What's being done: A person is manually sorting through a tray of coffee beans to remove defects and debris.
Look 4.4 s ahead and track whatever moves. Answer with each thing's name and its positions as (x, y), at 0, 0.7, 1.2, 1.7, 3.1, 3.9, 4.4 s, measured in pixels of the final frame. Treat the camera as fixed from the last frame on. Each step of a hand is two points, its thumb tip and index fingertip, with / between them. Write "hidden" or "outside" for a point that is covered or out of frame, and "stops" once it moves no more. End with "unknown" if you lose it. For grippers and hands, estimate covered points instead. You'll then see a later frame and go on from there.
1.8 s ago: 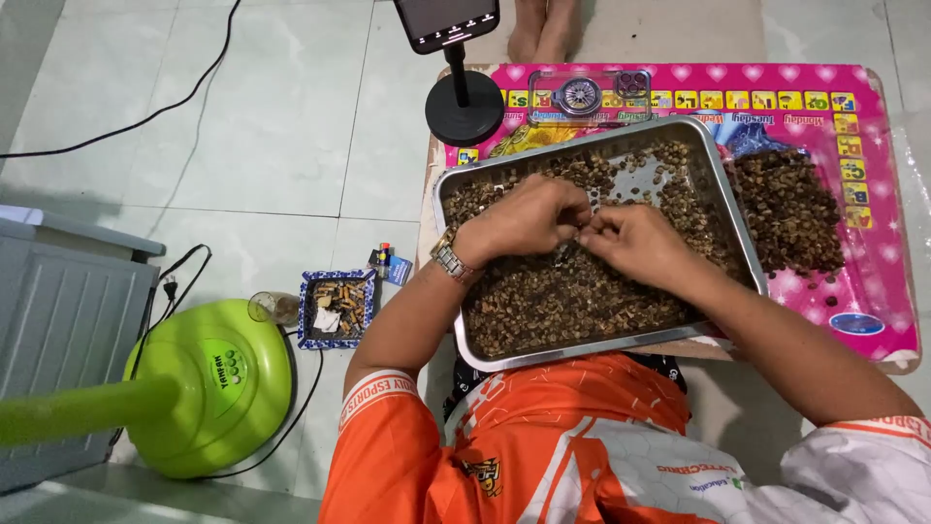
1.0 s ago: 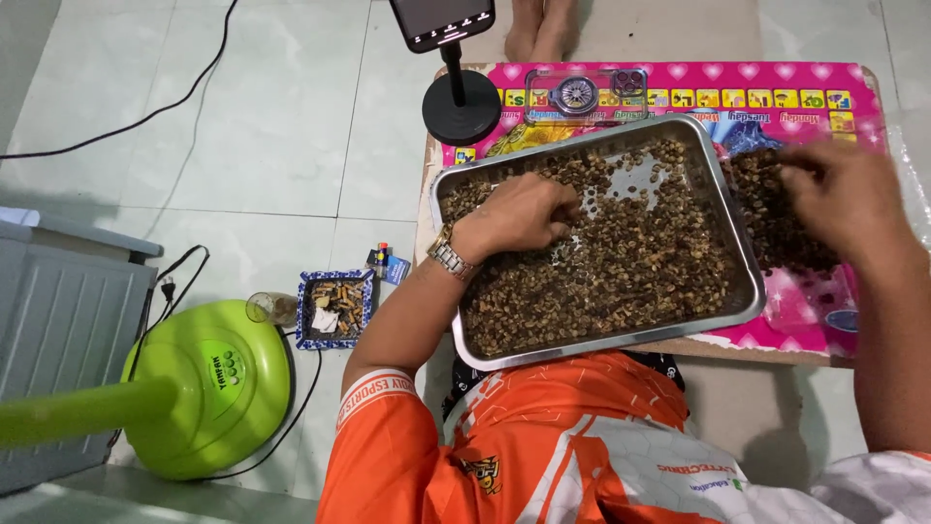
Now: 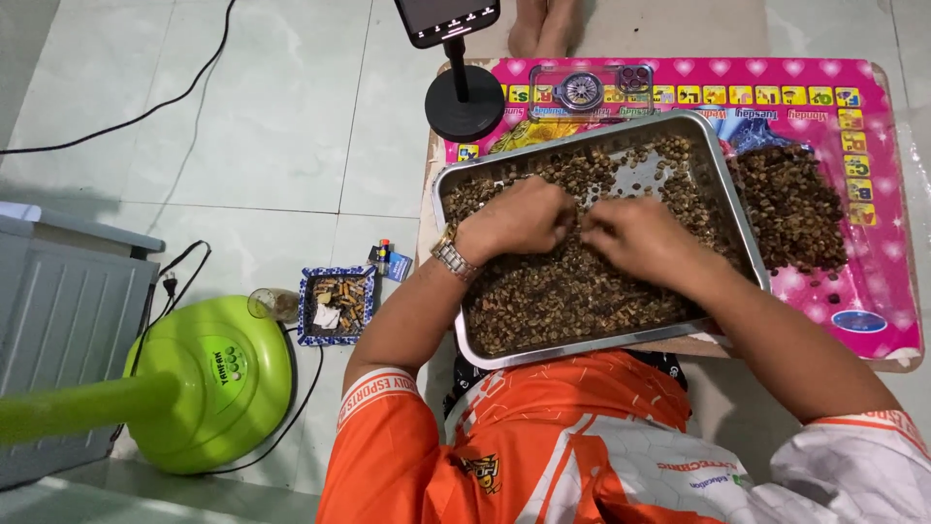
left hand: (560, 232)/(560, 230) (563, 236)/(565, 223) (564, 235)/(566, 234) (564, 224)/(563, 204) (567, 235)/(561, 232) (571, 212)/(565, 213) (566, 209)/(570, 213)
right hand: (601, 235)/(591, 231) (596, 228)/(598, 228) (614, 224)/(600, 230) (599, 235)/(598, 226) (609, 203)/(615, 215) (588, 263)/(587, 251) (589, 238)/(589, 227)

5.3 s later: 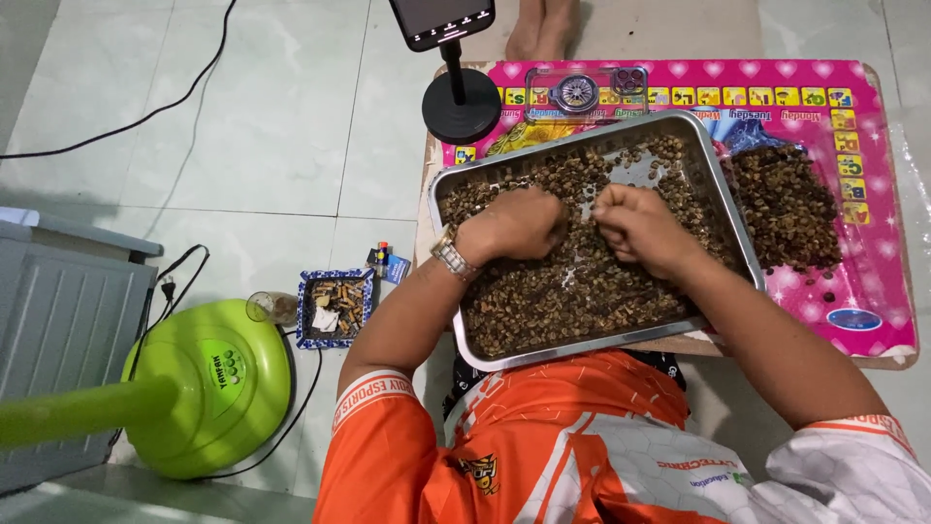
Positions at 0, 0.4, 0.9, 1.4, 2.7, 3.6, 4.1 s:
left hand: (551, 241)/(547, 238) (550, 263)/(552, 256) (561, 199)/(565, 199) (549, 248)/(557, 244) (558, 227)/(559, 229) (550, 257)/(552, 248) (552, 258)/(551, 253)
right hand: (598, 207)/(604, 215) (592, 227)/(590, 233) (605, 217)/(598, 216) (566, 284)/(562, 269) (583, 234)/(591, 241) (586, 220)/(589, 225) (585, 227)/(604, 235)

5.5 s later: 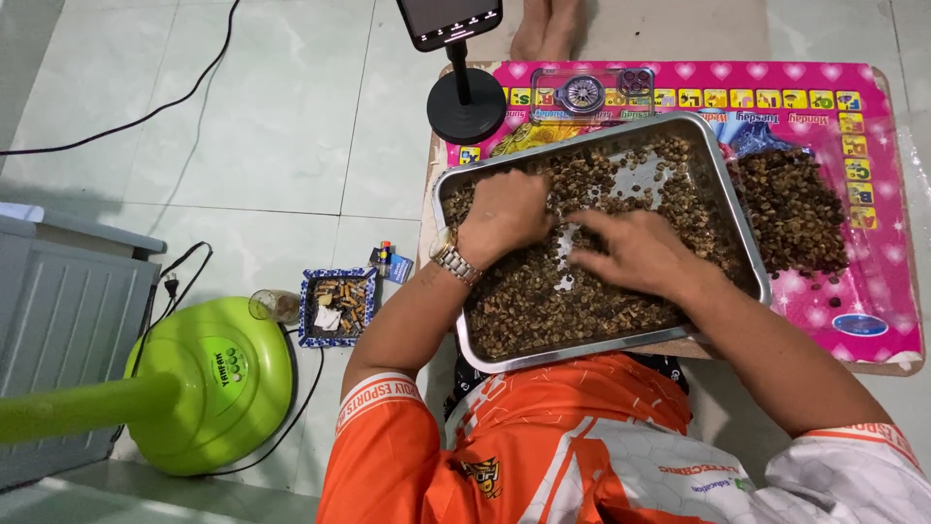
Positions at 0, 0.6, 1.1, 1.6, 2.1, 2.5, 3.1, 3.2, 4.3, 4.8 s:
left hand: (545, 222)/(531, 209) (565, 212)/(561, 213) (562, 226)/(561, 217) (559, 236)/(555, 232) (566, 239)/(567, 228) (561, 244)/(562, 242) (569, 242)/(561, 237) (559, 246)/(556, 238) (569, 249)/(564, 247) (572, 240)/(566, 244)
right hand: (571, 254)/(575, 230) (577, 251)/(577, 250) (591, 230)/(592, 226) (595, 249)/(592, 240) (603, 225)/(605, 229) (595, 250)/(594, 246) (585, 257)/(589, 256) (591, 240)/(592, 241) (587, 257)/(587, 250) (595, 247)/(588, 243)

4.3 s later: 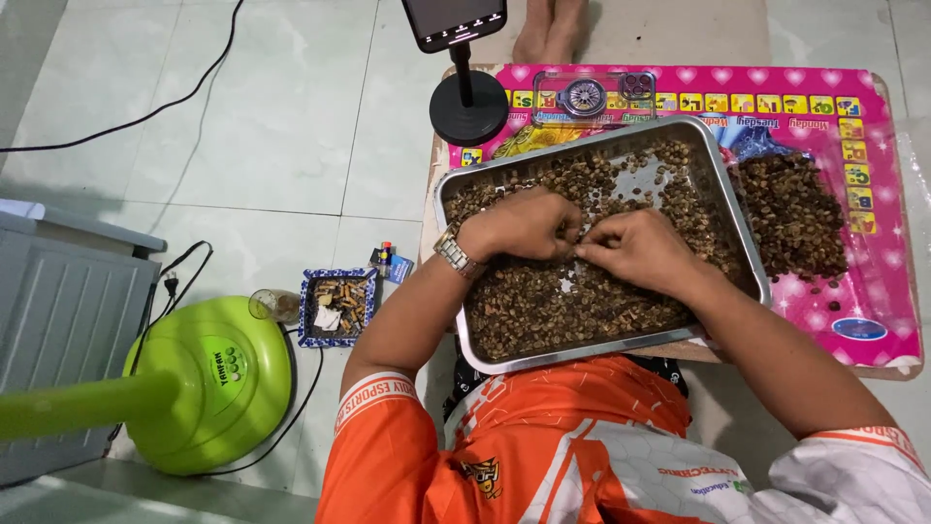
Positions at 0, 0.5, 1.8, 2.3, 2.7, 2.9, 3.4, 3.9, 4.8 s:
left hand: (571, 250)/(565, 248) (573, 240)/(568, 244) (585, 231)/(579, 222) (577, 236)/(582, 219) (575, 244)/(574, 225) (576, 268)/(576, 249) (570, 243)/(565, 239) (569, 259)/(566, 256) (563, 227)/(569, 231)
right hand: (588, 258)/(588, 251) (597, 248)/(589, 243) (784, 174)/(784, 189) (630, 213)/(660, 185) (616, 230)/(632, 193) (604, 252)/(625, 217) (608, 249)/(602, 245) (602, 244)/(600, 224) (609, 239)/(608, 233)

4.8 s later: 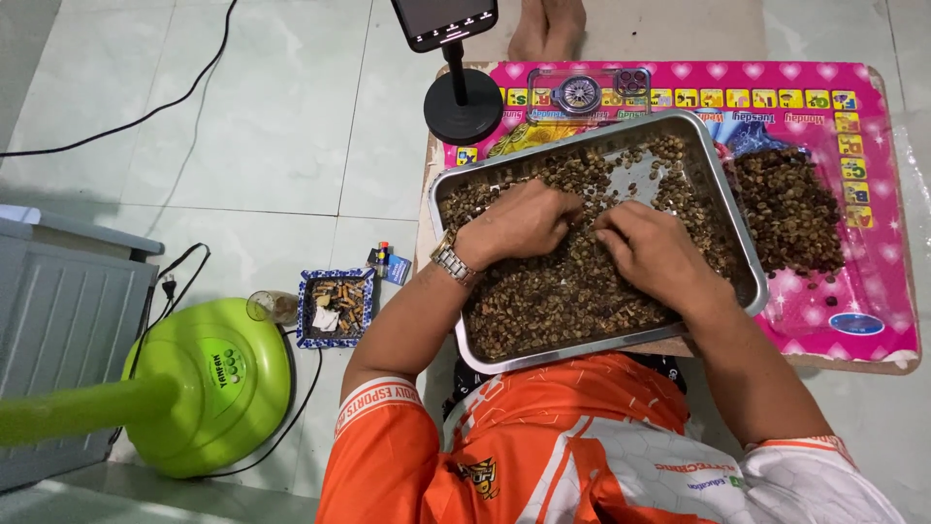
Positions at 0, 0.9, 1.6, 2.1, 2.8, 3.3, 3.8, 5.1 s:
left hand: (559, 224)/(565, 229) (562, 249)/(565, 225) (556, 262)/(549, 248) (560, 246)/(553, 235) (555, 248)/(553, 242) (563, 241)/(562, 228) (560, 262)/(561, 245) (559, 252)/(558, 252)
right hand: (605, 236)/(604, 230) (608, 230)/(598, 225) (597, 233)/(588, 232) (600, 233)/(590, 229) (605, 229)/(591, 222) (612, 237)/(595, 228) (593, 258)/(592, 250) (599, 264)/(598, 249)

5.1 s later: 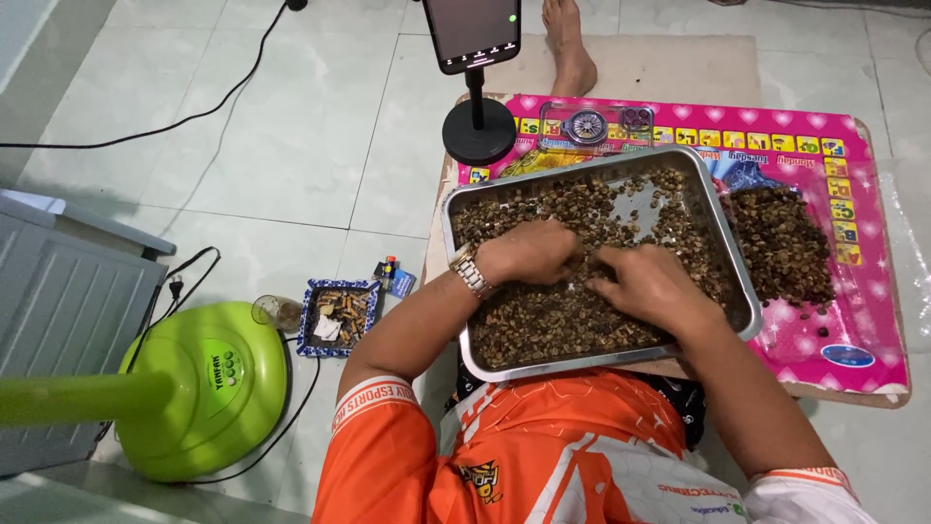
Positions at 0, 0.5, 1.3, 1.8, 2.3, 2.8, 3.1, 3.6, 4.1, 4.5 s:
left hand: (562, 274)/(561, 275) (579, 255)/(572, 262) (565, 274)/(563, 275) (583, 227)/(566, 242) (580, 268)/(559, 263) (568, 281)/(568, 280) (585, 239)/(581, 244) (557, 279)/(557, 275) (574, 251)/(575, 254) (576, 262)/(571, 258)
right hand: (601, 288)/(600, 274) (609, 262)/(612, 260) (599, 272)/(600, 266) (599, 285)/(596, 279) (613, 271)/(614, 271) (610, 271)/(617, 277) (620, 261)/(598, 247) (598, 291)/(593, 271) (604, 260)/(606, 264) (599, 263)/(596, 270)

